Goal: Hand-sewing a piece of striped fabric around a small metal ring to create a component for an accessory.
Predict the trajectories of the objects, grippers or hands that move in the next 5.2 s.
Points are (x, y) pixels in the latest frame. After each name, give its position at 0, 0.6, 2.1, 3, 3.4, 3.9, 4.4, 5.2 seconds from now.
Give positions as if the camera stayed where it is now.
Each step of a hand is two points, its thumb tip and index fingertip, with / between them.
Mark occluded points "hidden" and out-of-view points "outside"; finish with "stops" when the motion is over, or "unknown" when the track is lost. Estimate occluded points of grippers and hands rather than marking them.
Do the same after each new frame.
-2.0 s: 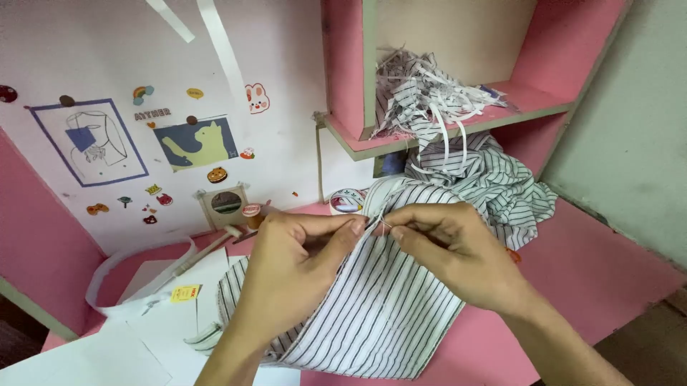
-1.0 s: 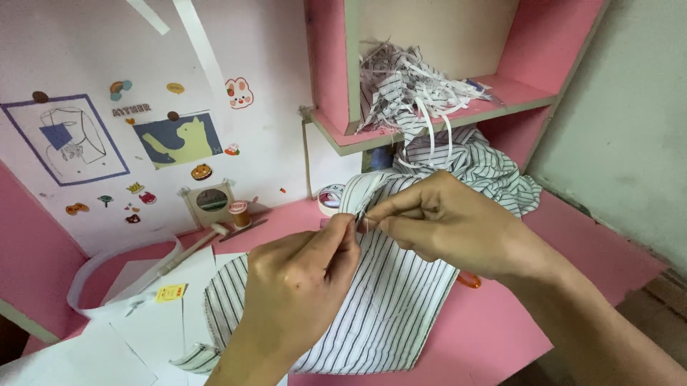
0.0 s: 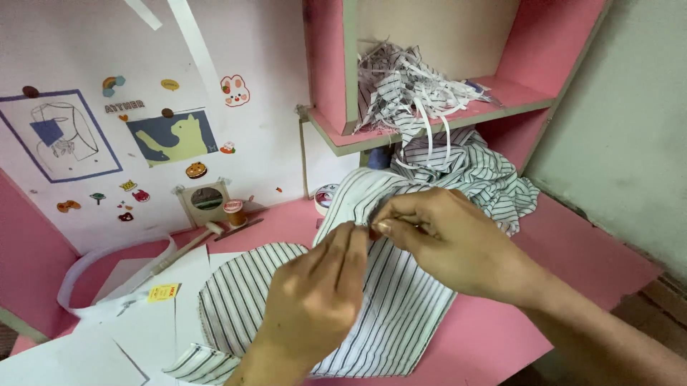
striped fabric piece: (376, 289) (377, 273) (370, 270) (376, 278) (383, 280) (379, 285) (360, 276) (356, 281)
sewing needle with thread: (370, 227) (372, 220) (377, 230) (374, 233) (375, 236) (372, 232) (353, 217) (346, 213)
left hand: (354, 250)/(362, 230) (343, 235)/(350, 213) (358, 252)/(363, 233) (359, 264)/(362, 239) (356, 275)/(365, 240) (358, 260)/(366, 236) (343, 228)/(342, 220) (333, 247)/(341, 223)
right hand: (381, 228)/(374, 236) (383, 221)/(376, 235) (387, 241)/(381, 236) (379, 233)/(377, 224) (380, 230)/(380, 227) (380, 222)/(384, 232) (357, 216)/(368, 223) (348, 207)/(351, 212)

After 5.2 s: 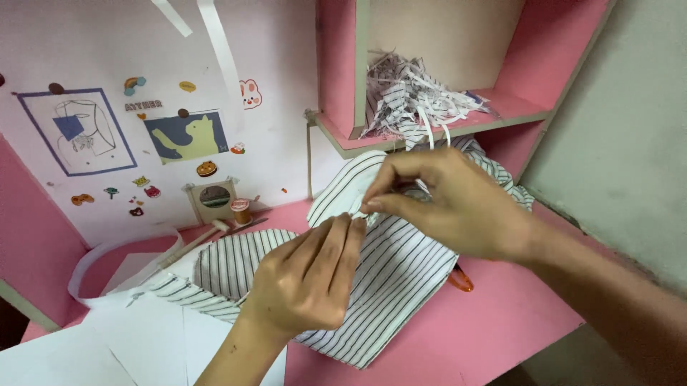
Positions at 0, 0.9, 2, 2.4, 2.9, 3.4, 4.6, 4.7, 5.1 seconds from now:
striped fabric piece: (370, 273) (372, 298) (384, 303) (381, 305) (382, 306) (376, 302) (373, 312) (370, 311) (359, 311)
sewing needle with thread: (362, 211) (391, 239) (399, 238) (393, 242) (396, 241) (391, 247) (376, 225) (375, 217) (400, 177)
left hand: (350, 241)/(357, 221) (371, 238)/(368, 234) (374, 256)/(381, 246) (379, 258)/(382, 248) (377, 259)/(380, 247) (377, 263)/(382, 244) (356, 224)/(361, 233) (356, 232)/(366, 238) (342, 234)/(354, 236)
right hand: (364, 206)/(367, 210) (405, 243)/(402, 241) (413, 235)/(404, 233) (408, 241)/(399, 235) (409, 241)/(401, 237) (403, 237)/(395, 244) (377, 223)/(375, 229) (379, 211)/(370, 223) (410, 169)/(402, 185)

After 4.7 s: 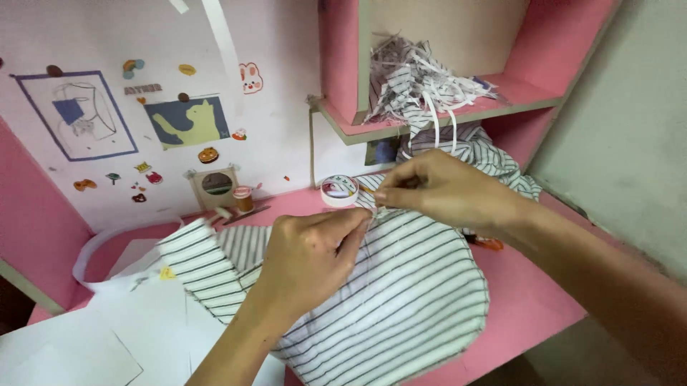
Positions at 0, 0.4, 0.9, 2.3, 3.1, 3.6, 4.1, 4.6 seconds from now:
striped fabric piece: (370, 295) (359, 295) (340, 281) (297, 257) (287, 260) (311, 253) (323, 242) (330, 238)
sewing needle with thread: (377, 202) (403, 160) (466, 138) hidden hidden hidden hidden hidden
left hand: (356, 216)/(367, 221) (342, 218)/(355, 220) (318, 196)/(320, 193) (255, 186)/(259, 178) (242, 189)/(251, 185) (279, 190)/(283, 181) (283, 192)/(291, 176) (283, 211)/(282, 204)
right hand: (381, 195)/(371, 208) (413, 152)/(404, 169) (478, 149)/(465, 137) (403, 331)/(407, 335) (383, 221)/(362, 206) (309, 176)/(288, 173) (317, 175)/(303, 175) (323, 173)/(305, 171)

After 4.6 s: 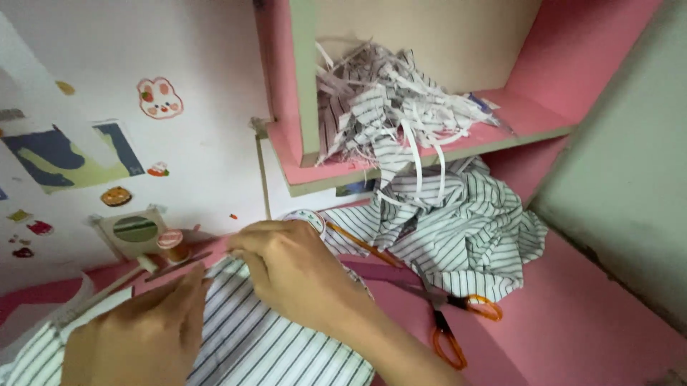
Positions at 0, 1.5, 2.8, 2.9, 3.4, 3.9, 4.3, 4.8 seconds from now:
striped fabric piece: (258, 338) outside outside outside outside outside outside outside
sewing needle with thread: hidden (192, 259) (198, 278) (199, 276) (192, 277) (198, 276) (217, 275) (201, 283)
left hand: (198, 287)/(199, 276) (189, 280)/(195, 266) (167, 290)/(174, 272) (166, 293)/(172, 273) (164, 291)/(171, 273) (166, 296)/(164, 288) (174, 333)/(177, 301) (127, 323)/(113, 323)
right hand: (242, 249)/(216, 245) (210, 250)/(184, 253) (207, 283)/(203, 306) (209, 281)/(197, 298) (201, 286)/(192, 298) (209, 284)/(202, 298) (221, 284)/(208, 280) (202, 281)/(209, 300)

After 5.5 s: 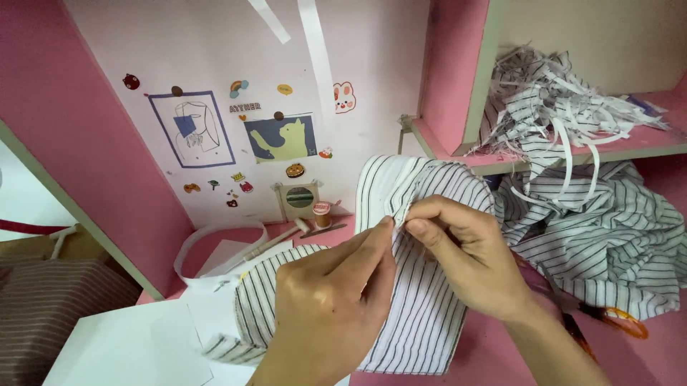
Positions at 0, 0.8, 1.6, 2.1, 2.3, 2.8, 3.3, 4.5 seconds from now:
striped fabric piece: (413, 284) (412, 296) (406, 301) (419, 309) (420, 309) (426, 304) (438, 318) outside
sewing needle with thread: (405, 223) (404, 218) (406, 224) (407, 224) (407, 225) (409, 232) (446, 240) outside
left hand: (384, 241)/(388, 225) (400, 246)/(397, 223) (387, 231)/(390, 212) (393, 231)/(396, 211) (396, 235)/(398, 215) (405, 245)/(411, 246) (422, 257)/(429, 248) outside
right hand: (411, 224)/(399, 229) (408, 216)/(412, 246) (413, 231)/(398, 238) (413, 232)/(394, 231) (416, 234)/(395, 234) (420, 235)/(404, 251) (451, 234)/(462, 275) outside

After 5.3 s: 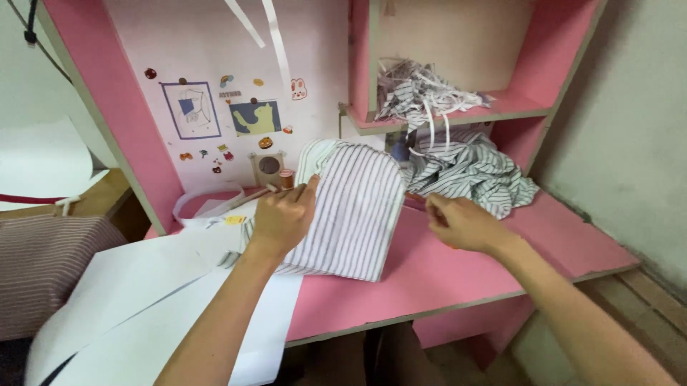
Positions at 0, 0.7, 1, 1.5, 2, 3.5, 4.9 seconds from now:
striped fabric piece: (343, 214) (344, 213) (346, 211) (344, 206) (336, 210) (360, 224) (323, 207)
sewing needle with thread: (426, 198) hidden hidden hidden (423, 158) (339, 52) (454, 164)
left hand: (303, 197)/(313, 182) (322, 184)/(333, 167) (326, 177)/(332, 167) (315, 178)/(321, 165) (300, 179)/(303, 174) (333, 184)/(332, 179) (282, 170)/(280, 163)
right hand: (433, 228)/(428, 217) (343, 152)/(346, 141) (333, 157)/(337, 160) (358, 116)/(355, 128) (426, 161)/(419, 172) (346, 49)/(342, 57) (451, 163)/(465, 172)

